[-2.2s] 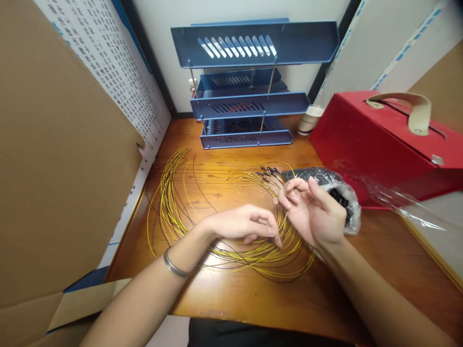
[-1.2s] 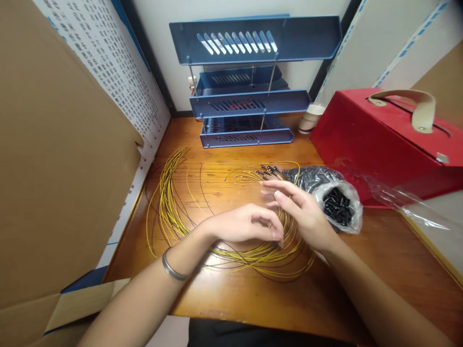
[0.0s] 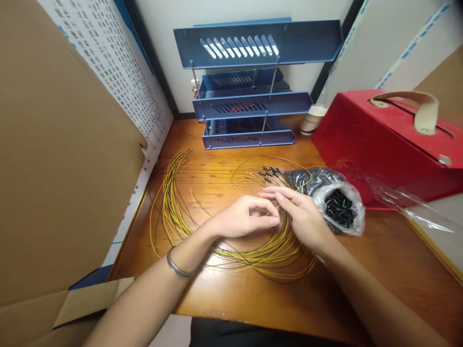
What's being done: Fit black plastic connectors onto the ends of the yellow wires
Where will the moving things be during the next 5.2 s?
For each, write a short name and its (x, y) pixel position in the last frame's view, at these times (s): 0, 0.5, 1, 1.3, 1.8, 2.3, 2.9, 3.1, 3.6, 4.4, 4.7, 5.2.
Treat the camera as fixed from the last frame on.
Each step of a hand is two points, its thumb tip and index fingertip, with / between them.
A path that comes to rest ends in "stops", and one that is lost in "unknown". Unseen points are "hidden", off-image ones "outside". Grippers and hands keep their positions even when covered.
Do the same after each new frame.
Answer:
single yellow wire: (305, 184) (324, 168) (325, 169) (327, 168) (334, 169) (333, 170) (326, 167) stops
left hand: (284, 224)/(278, 227) (278, 220)/(276, 225) (275, 216)/(273, 219) (273, 214)/(271, 218) (252, 181)/(250, 186) (255, 192)/(264, 197) (258, 178)/(258, 183) (268, 186)/(268, 194) (264, 179)/(266, 180) (255, 173)/(259, 174) stops
right hand: (275, 192)/(264, 190) (288, 183)/(276, 176) (289, 184)/(281, 177) (289, 184)/(279, 177) (299, 179)/(291, 173) (307, 177)/(304, 167) (279, 190)/(277, 180) (268, 194)/(267, 195) (273, 191)/(271, 193) (275, 194)/(270, 195) stops

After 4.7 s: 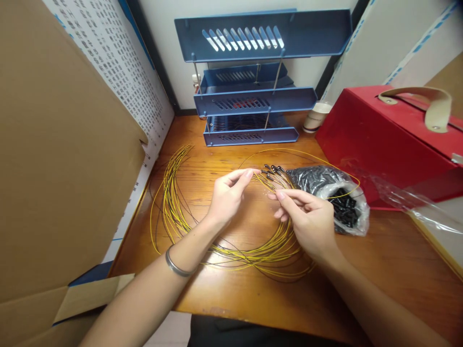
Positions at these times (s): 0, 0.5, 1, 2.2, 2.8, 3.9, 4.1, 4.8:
single yellow wire: (335, 166) (335, 166) (337, 168) (343, 172) (346, 174) (354, 178) stops
left hand: (256, 170)/(260, 171) (254, 171)/(259, 170) (263, 175)/(265, 176) (263, 192)/(257, 201) (260, 187)/(260, 198) (269, 189)/(271, 193) (267, 188)/(269, 193) (262, 195)/(267, 192)
right hand: (276, 192)/(273, 194) (275, 192)/(273, 195) (275, 191)/(269, 190) (251, 227)/(243, 229) (261, 218)/(252, 218) (276, 194)/(272, 190) (274, 193)/(273, 195) (271, 193)/(272, 196)

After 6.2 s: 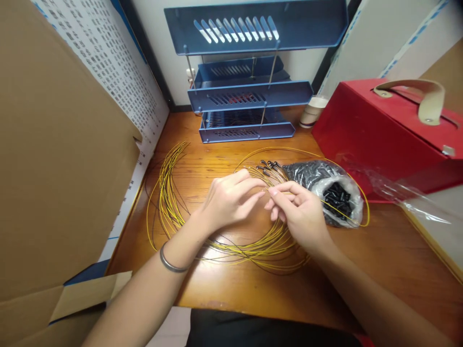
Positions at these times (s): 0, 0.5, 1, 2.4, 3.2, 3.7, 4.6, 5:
single yellow wire: (342, 169) (343, 168) (346, 169) (347, 171) (351, 171) stops
left hand: (261, 193)/(263, 188) (258, 191)/(263, 191) (261, 194)/(264, 191) (257, 181)/(252, 192) (263, 192)/(263, 186) (264, 189)/(263, 193) (262, 191)/(265, 188) (264, 191)/(264, 195)

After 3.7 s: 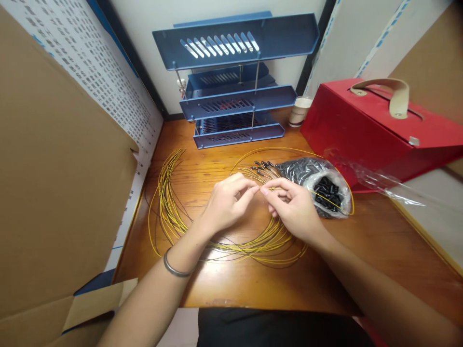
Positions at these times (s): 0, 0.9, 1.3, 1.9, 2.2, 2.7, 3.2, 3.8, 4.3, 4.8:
left hand: (258, 189)/(258, 194) (256, 191)/(259, 188) (257, 192)/(258, 195) (255, 191)/(251, 198) (266, 201)/(254, 208) (260, 191)/(243, 211) (254, 188)/(245, 206) (259, 190)/(244, 209) (242, 180)/(252, 192) (256, 181)/(255, 170)
right hand: (260, 191)/(262, 192) (262, 190)/(263, 193) (262, 191)/(263, 194) (263, 192)/(263, 196) (260, 199)/(260, 203) (258, 198)/(258, 201) (259, 196)/(259, 200) (259, 197)/(259, 201) (264, 192)/(264, 196) (268, 185)/(269, 190)

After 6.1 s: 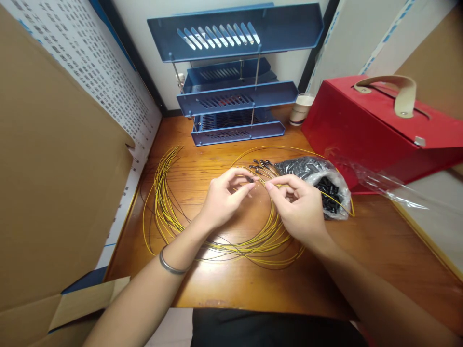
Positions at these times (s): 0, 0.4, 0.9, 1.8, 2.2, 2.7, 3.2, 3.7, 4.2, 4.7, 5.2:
small black plastic connector: (250, 179) (250, 182) (252, 183) (253, 184) (253, 186) (254, 187) (253, 187) (254, 188) (253, 186) (255, 186) (258, 184)
left hand: (257, 186)/(253, 177) (260, 187)/(249, 182) (260, 189)/(254, 183) (258, 191)/(258, 184) (258, 191)/(259, 184) (259, 192)/(260, 187) (257, 192)/(258, 188) (258, 192)/(259, 190) (257, 191)/(257, 187) (259, 193)/(258, 180) (255, 186)/(257, 188)
right hand: (267, 184)/(267, 189) (266, 187)/(267, 192) (265, 188)/(266, 192) (264, 189)/(264, 195) (264, 189)/(263, 194) stops

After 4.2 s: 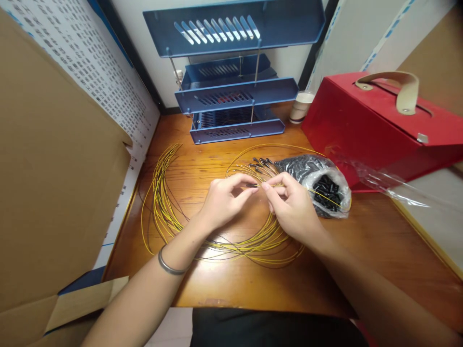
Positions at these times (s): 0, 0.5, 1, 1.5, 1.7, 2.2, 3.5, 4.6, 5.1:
left hand: (257, 189)/(257, 186) (259, 192)/(258, 178) (254, 185)/(257, 187) (246, 178)/(249, 183) (254, 186)/(256, 183) (249, 183)/(248, 188) (248, 173)/(245, 194) (228, 159)/(229, 178) (227, 169)/(226, 191)
right hand: (262, 185)/(268, 192) (262, 186)/(266, 193) (260, 188)/(260, 183) (259, 187)/(258, 185) (259, 188)/(258, 186) (258, 190)/(256, 188) (256, 190)/(254, 192) (257, 191)/(256, 194) (252, 195)/(251, 199)

